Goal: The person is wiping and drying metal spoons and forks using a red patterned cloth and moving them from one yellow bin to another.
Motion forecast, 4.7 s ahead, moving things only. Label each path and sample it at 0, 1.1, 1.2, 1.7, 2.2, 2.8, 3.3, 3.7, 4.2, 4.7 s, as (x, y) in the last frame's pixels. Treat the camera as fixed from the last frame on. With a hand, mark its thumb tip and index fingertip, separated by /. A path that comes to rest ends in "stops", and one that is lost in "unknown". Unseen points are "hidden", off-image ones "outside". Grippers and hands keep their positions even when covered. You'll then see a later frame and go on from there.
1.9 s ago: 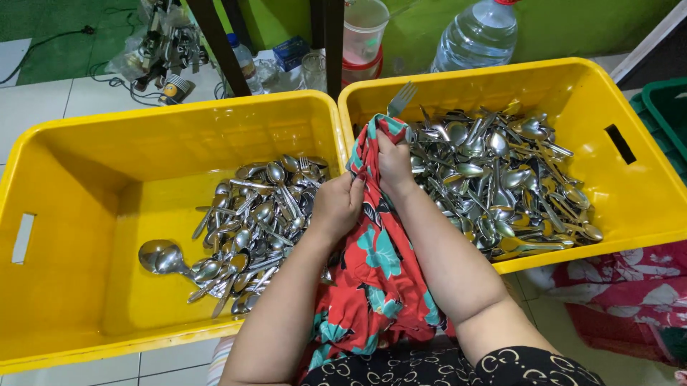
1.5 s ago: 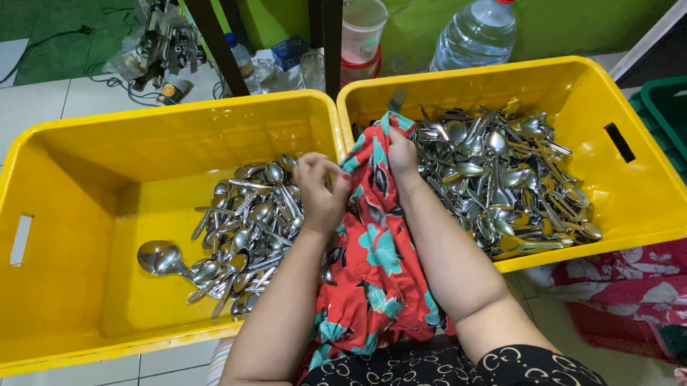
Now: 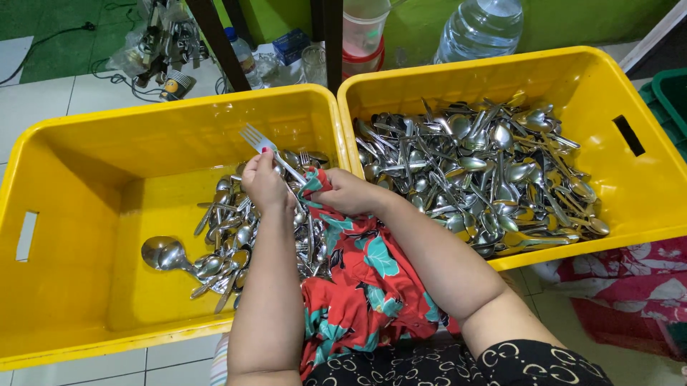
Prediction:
red floral cloth: (365, 277) (363, 274) (363, 274) (362, 269) (364, 276) (363, 277) (361, 256) (356, 250) (358, 252) (359, 254)
metal fork: (277, 158) (284, 143) (285, 143) (322, 149) (290, 146) (280, 152) (402, 153) (511, 155) hidden hidden
left hand: (265, 148)/(268, 155) (281, 139)/(286, 142) (284, 138)/(290, 143) (328, 153)/(328, 158) (288, 142)/(293, 146) (270, 134)/(276, 142) (291, 153)/(284, 156) (315, 232)/(307, 228) (319, 230)/(309, 231) (313, 221)/(304, 211)
right hand: (318, 199)/(307, 201) (321, 189)/(314, 181) (323, 189)/(314, 181) (330, 164)/(331, 169) (324, 191)/(318, 183) (328, 212)/(318, 200) (353, 135)/(352, 135) (363, 126)/(349, 148) (359, 125)/(348, 143) (358, 127)/(345, 142)

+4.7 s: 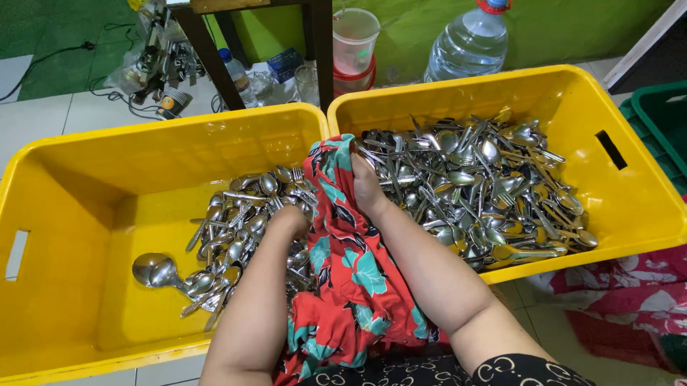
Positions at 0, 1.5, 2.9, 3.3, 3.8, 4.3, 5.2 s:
red floral cloth: (352, 268) (367, 259) (369, 267) stops
metal spoon: hidden (341, 183) (356, 187) stops
left hand: (309, 234)/(300, 224) (346, 202)/(348, 206) (355, 208)/(360, 213) (354, 210)/(357, 211) (355, 208)/(358, 211) (356, 206)/(360, 210) (354, 200)/(359, 208)
right hand: (350, 143)/(337, 158) (347, 149)/(343, 140) (350, 163)/(356, 139) (353, 172)/(360, 139) (355, 157)/(357, 145) (360, 145)/(358, 148) (351, 154)/(352, 142)

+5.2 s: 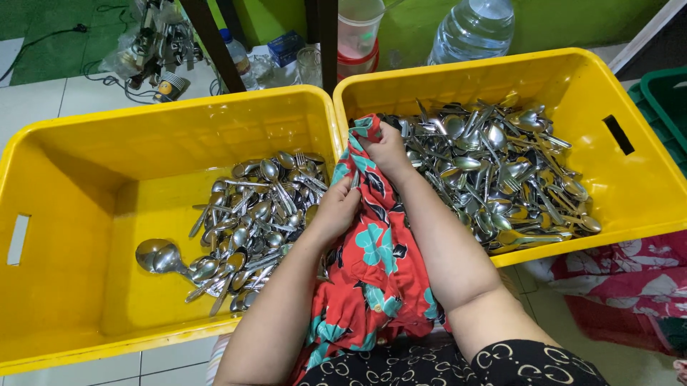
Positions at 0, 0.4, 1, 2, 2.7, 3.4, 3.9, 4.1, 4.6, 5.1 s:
metal spoon: (357, 174) (360, 173) (349, 163) (369, 156) (360, 156) (357, 156) (356, 164) stops
right hand: (353, 141)/(355, 129) (370, 128)/(371, 129) (356, 136)/(356, 146) (401, 109)/(395, 124) (378, 137)/(408, 118) (375, 121)/(368, 113) (357, 150)/(365, 132) (361, 154)/(351, 143) (358, 146)/(352, 139) (348, 153)/(348, 143)

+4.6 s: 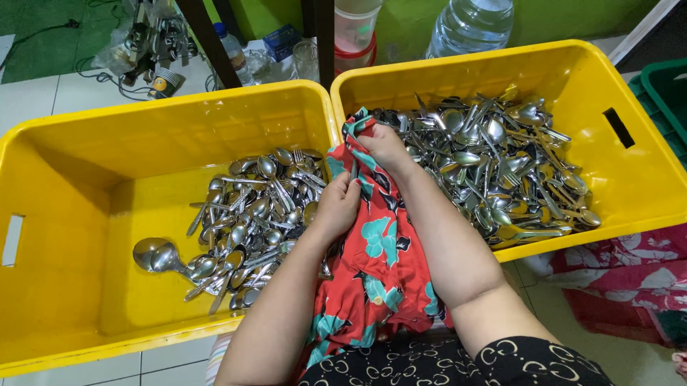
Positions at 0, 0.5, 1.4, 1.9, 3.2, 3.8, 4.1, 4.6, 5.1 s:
metal spoon: (354, 163) (352, 163) (357, 167) (359, 168) (352, 164) (358, 165) (356, 164) (341, 146) (336, 138)
left hand: (358, 183)/(360, 195) (357, 181)/(360, 196) (361, 186)/(364, 197) (364, 185)/(363, 197) (352, 182)/(357, 189) (357, 187)/(363, 195) (360, 183)/(362, 197) (342, 179)/(348, 190) (338, 173)/(346, 182)
right hand: (356, 141)/(350, 135) (346, 149)/(347, 139) (359, 135)/(359, 123) (373, 123)/(366, 136) (343, 143)/(350, 129) (367, 129)/(371, 122) (376, 131)/(370, 132) (343, 139)/(340, 138) (329, 153)/(328, 145)

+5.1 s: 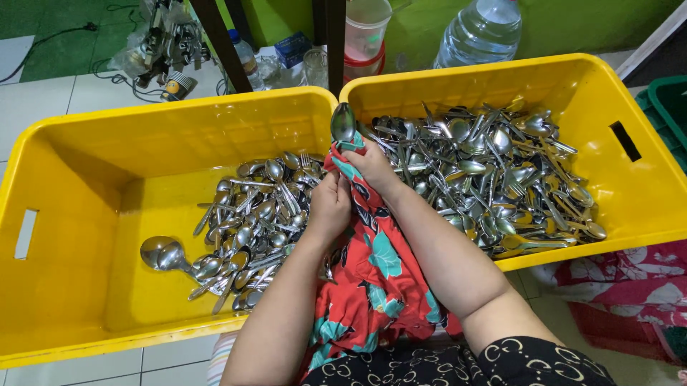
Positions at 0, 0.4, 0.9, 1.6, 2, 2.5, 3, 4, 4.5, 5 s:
red floral cloth: (371, 259) (370, 257) (380, 248) (367, 270) (364, 271) (360, 277) (359, 279) (358, 250) stops
metal spoon: (342, 142) (356, 136) (379, 134) (335, 174) (315, 175) (279, 176) (273, 170) hidden hidden hidden
left hand: (344, 176)/(352, 186) (357, 180)/(348, 180) (374, 186)/(365, 198) (318, 149)/(332, 165) (297, 147)/(310, 160) (245, 141)/(262, 152) (259, 146)/(271, 152) (318, 232)/(299, 220) (307, 236)/(289, 221) (310, 246)/(295, 231)
right hand: (336, 157)/(335, 149) (359, 136)/(358, 136) (391, 122)/(386, 129) (333, 169)/(324, 172) (321, 188)/(319, 191) (314, 206)/(315, 208) (318, 199)/(319, 206) (359, 142)/(350, 148) stops

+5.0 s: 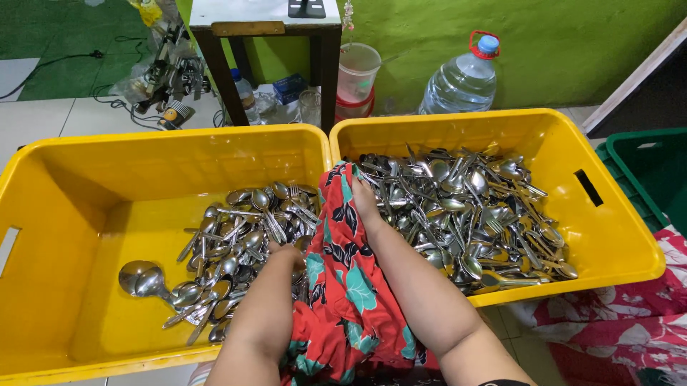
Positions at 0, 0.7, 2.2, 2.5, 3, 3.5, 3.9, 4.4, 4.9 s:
metal utensil with slim handle: hidden hidden (342, 226) (354, 206) (348, 203) (348, 215) (347, 207) (348, 206) (346, 201)
left hand: (298, 272)/(284, 257) (300, 268)/(290, 262) (330, 197)/(321, 174) (360, 215)/(344, 205) (342, 196)/(330, 212) (337, 200)/(338, 195) (352, 209)/(343, 203) (351, 210)/(348, 204) (347, 205)/(346, 216)
right hand: (347, 173)/(338, 180) (348, 172)/(341, 178) (331, 182)/(328, 173) (356, 164)/(355, 159) (362, 167)/(358, 161) (362, 168)/(359, 161) (356, 177)/(354, 162) (353, 169)/(352, 167) (349, 178)/(347, 168)

